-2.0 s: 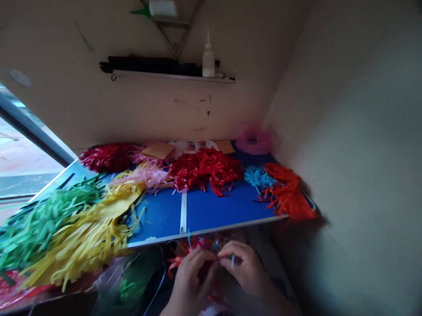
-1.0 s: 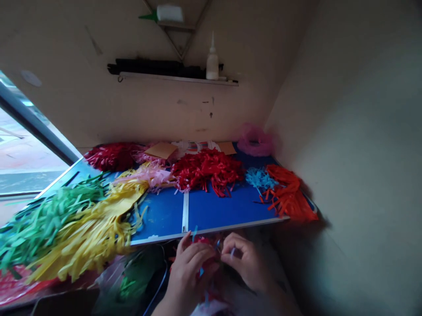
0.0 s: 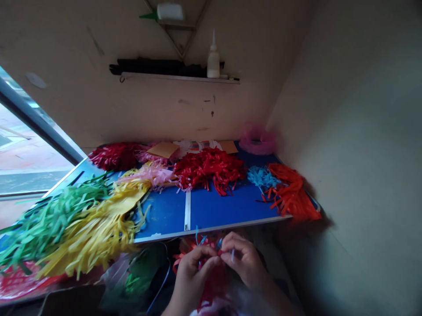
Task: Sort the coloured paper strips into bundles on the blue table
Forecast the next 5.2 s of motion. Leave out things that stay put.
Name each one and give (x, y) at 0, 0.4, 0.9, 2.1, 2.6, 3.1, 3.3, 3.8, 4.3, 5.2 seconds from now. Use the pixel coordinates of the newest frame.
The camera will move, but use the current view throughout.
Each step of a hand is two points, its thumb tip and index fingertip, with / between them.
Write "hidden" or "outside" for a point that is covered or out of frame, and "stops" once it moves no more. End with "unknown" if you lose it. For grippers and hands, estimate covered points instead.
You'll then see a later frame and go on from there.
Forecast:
light pink fringed paper bundle: (154, 175) (154, 175) (154, 175) (154, 175) (154, 175) (154, 163) (156, 168) (186, 200) (193, 210) (194, 204)
thin white ribbon: (233, 254) (231, 249) (232, 248) (219, 246) (221, 248) (223, 249) (224, 249) (208, 245) (210, 254) (231, 248)
multicoloured paper tassel garland: (208, 268) (211, 267) (211, 271) (208, 273) (205, 260) (194, 259) stops
left hand: (218, 256)/(216, 260) (217, 256)/(217, 259) (221, 257)/(217, 258) (216, 252)/(211, 250) (205, 245)/(204, 248) (152, 165)/(151, 168) (155, 173)/(148, 180) (180, 203)/(178, 205) (184, 208)/(179, 214) (177, 214)/(191, 203)
right hand: (221, 254)/(221, 258) (223, 247)/(222, 253) (220, 245)/(220, 250) (213, 251)/(213, 250) (296, 228)/(295, 244) unknown

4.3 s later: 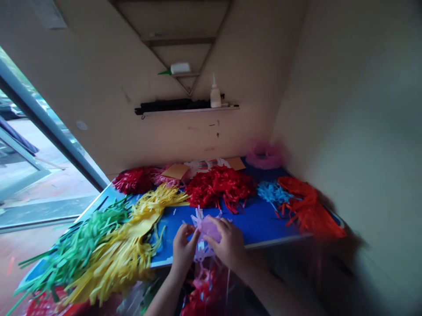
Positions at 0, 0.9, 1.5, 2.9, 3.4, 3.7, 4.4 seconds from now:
light pink fringed paper bundle: (208, 230) (209, 224) (228, 232) (218, 220) (220, 223) (220, 226) (219, 230)
thin white ribbon: (228, 279) (250, 273) (263, 270) hidden (231, 235) (232, 236) (245, 263)
left hand: (199, 228)/(195, 235) (193, 235)/(205, 223) (223, 247)/(231, 235) (207, 243)/(211, 225) (213, 234)/(219, 236) (209, 233)/(214, 234) (209, 230)/(211, 238)

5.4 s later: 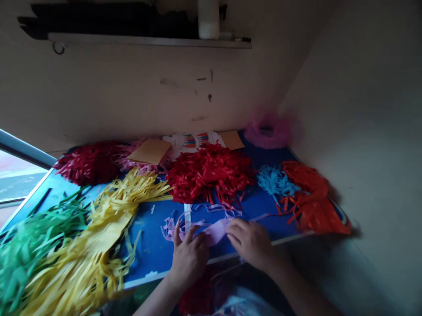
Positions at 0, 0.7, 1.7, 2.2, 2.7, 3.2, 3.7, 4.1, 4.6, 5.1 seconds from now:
light pink fringed paper bundle: (215, 232) (213, 234) (209, 234) (210, 233) (211, 229) (209, 231) (210, 231) (213, 227) (210, 228) (213, 223)
thin white ribbon: (231, 268) (242, 270) (240, 268) (240, 270) (237, 268) (234, 270) (239, 268) (240, 270) (238, 273) (228, 263)
left hand: (206, 243)/(211, 242) (202, 240)/(208, 239) (198, 235)/(197, 244) (200, 232)/(195, 243) (203, 236)/(206, 239) (199, 234)/(204, 237) (199, 233)/(200, 238) (202, 234)/(212, 232) (203, 229)/(208, 231) (203, 226)/(206, 229)
right hand: (229, 234)/(226, 234) (225, 229)/(223, 233) (222, 224)/(227, 229) (222, 224)/(227, 228) (223, 231)/(221, 231) (220, 229)/(220, 232) (224, 223)/(226, 226) (223, 223)/(223, 219) (215, 226)/(215, 227) (230, 224)/(225, 209)

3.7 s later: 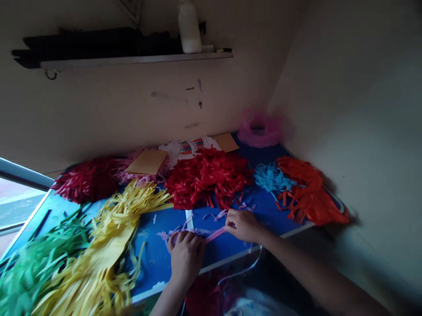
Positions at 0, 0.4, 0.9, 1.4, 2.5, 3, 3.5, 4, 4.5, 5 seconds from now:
light pink fringed paper bundle: (214, 235) (215, 232) (212, 232) (215, 227) (218, 236) (217, 238) (219, 237) (221, 252) (223, 257) (225, 260)
thin white ribbon: (245, 269) (246, 271) (244, 274) (233, 265) (240, 266) (240, 265) (252, 263) (229, 240) (223, 224) (234, 224)
left hand: (203, 239)/(203, 244) (205, 239)/(215, 236) (206, 234)/(211, 235) (205, 231)/(208, 234) (205, 242)/(213, 240) (207, 240)/(208, 245) (211, 243)/(220, 238) (210, 247)/(216, 245) (213, 249)/(218, 247) (220, 257)/(222, 252)
right hand: (226, 226)/(229, 228) (225, 226)/(225, 222) (218, 230)/(217, 231) (232, 226)/(225, 212) (229, 230)/(224, 234) (228, 232)/(229, 233) (227, 232)/(227, 234) (226, 239)/(225, 240) (217, 252)/(223, 250) (218, 253)/(221, 254)

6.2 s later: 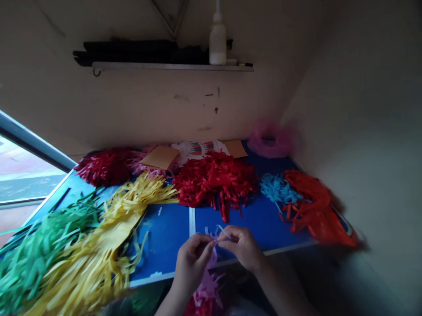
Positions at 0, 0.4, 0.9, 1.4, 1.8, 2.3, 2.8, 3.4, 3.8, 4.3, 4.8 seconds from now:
light pink fringed paper bundle: (209, 263) (202, 243) (206, 263) (206, 258) (208, 259) (209, 258) (210, 261) (210, 253) (211, 252) (211, 257) (213, 259)
thin white ribbon: (221, 231) (217, 238) (216, 238) (217, 240) (216, 244) (219, 249) (226, 239) (224, 244) (225, 246) (230, 243) (227, 250)
left hand: (214, 242)/(213, 247) (212, 247)/(214, 252) (216, 250)/(217, 253) (213, 248)/(212, 249) (214, 249)/(215, 251) (216, 250)/(215, 254) (216, 251)/(216, 255) (217, 252)/(218, 253) stops
right hand: (219, 243)/(219, 244) (219, 246)/(218, 249) (221, 249)/(218, 248) (219, 246)/(217, 245) (221, 249)/(218, 247) (221, 250)/(220, 250) (220, 253)/(219, 250) (222, 245)/(222, 249) (223, 244)/(223, 249) (223, 244)/(223, 249) (222, 252)/(224, 252)

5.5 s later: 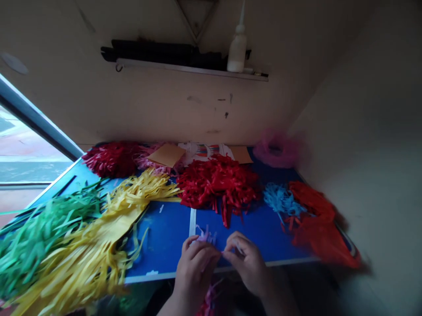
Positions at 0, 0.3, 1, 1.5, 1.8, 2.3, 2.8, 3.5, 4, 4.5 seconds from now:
light pink fringed paper bundle: (210, 250) (218, 256) (215, 262) (214, 280) (215, 282) (211, 284) (215, 283) (218, 281) (195, 304) (195, 304)
thin white ribbon: (232, 250) (231, 257) (232, 263) (222, 256) (223, 254) (216, 255) (217, 249) (241, 255) (215, 261) (190, 268)
left hand: (215, 257)/(218, 255) (218, 260)/(222, 262) (224, 264)/(223, 269) (215, 247)/(213, 247) (214, 245)/(210, 247) (214, 246)/(212, 252) (218, 253)/(215, 254) (229, 264)/(225, 268) (186, 258)/(182, 259) (123, 229)/(130, 228)
right hand: (223, 251)/(227, 257) (227, 253)/(230, 259) (226, 258)/(230, 263) (226, 247)/(225, 254) (224, 242)/(222, 258) (218, 257)/(219, 278) (218, 251)/(222, 269) (262, 229)/(260, 244) unknown

